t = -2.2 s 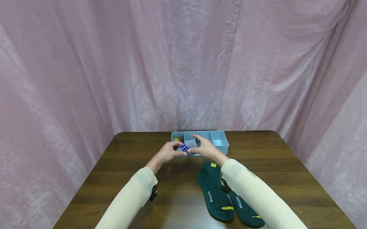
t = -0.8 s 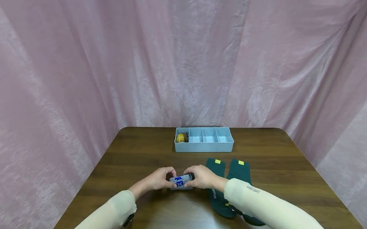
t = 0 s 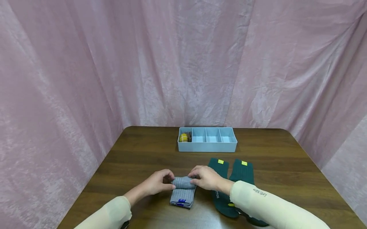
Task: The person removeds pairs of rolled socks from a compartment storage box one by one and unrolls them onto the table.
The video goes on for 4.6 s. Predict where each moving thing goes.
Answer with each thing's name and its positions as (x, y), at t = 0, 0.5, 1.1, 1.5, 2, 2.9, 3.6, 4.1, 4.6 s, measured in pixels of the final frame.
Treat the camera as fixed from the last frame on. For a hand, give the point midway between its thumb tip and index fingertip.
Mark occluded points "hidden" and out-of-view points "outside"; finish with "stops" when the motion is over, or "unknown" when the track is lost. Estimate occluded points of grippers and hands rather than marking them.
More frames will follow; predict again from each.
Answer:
gray ribbed sock with blue label: (183, 192) (183, 192) (183, 190) (183, 189) (184, 187) (185, 184) stops
left hand: (173, 182) (172, 190) (175, 193) (175, 193) (175, 193) (175, 194) (175, 195) (175, 196) (170, 192)
right hand: (187, 179) (184, 181) (184, 174) (183, 177) (185, 166) (188, 162) (189, 158) (187, 163) (191, 161)

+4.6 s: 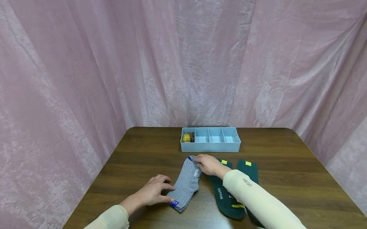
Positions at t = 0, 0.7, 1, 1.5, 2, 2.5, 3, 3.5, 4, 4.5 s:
gray ribbed sock with blue label: (187, 183) (176, 179) (177, 179) (176, 177) (174, 176) (175, 178) (175, 178) (176, 178) (181, 180) (182, 180)
left hand: (173, 193) (156, 178) (158, 178) (157, 181) (155, 174) (156, 170) (157, 173) (161, 168) (171, 162) (173, 167)
right hand: (193, 162) (198, 167) (193, 164) (195, 168) (195, 175) (192, 180) (193, 182) (192, 188) (189, 200) (189, 195)

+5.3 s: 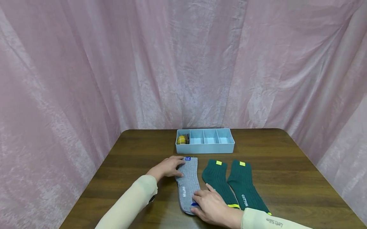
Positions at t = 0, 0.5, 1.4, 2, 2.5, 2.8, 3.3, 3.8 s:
gray ribbed sock with blue label: (188, 183) (192, 183) (193, 182) (193, 179) (185, 173) (176, 175) (170, 181) (169, 183)
left hand: (183, 168) (188, 168) (187, 160) (186, 159) (179, 150) (170, 153) (165, 157) (166, 167)
right hand: (190, 203) (195, 203) (200, 205) (198, 202) (187, 200) (178, 202) (172, 205) (173, 203)

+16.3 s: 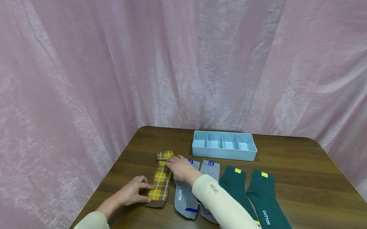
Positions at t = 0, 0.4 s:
right hand: (167, 166) (174, 157)

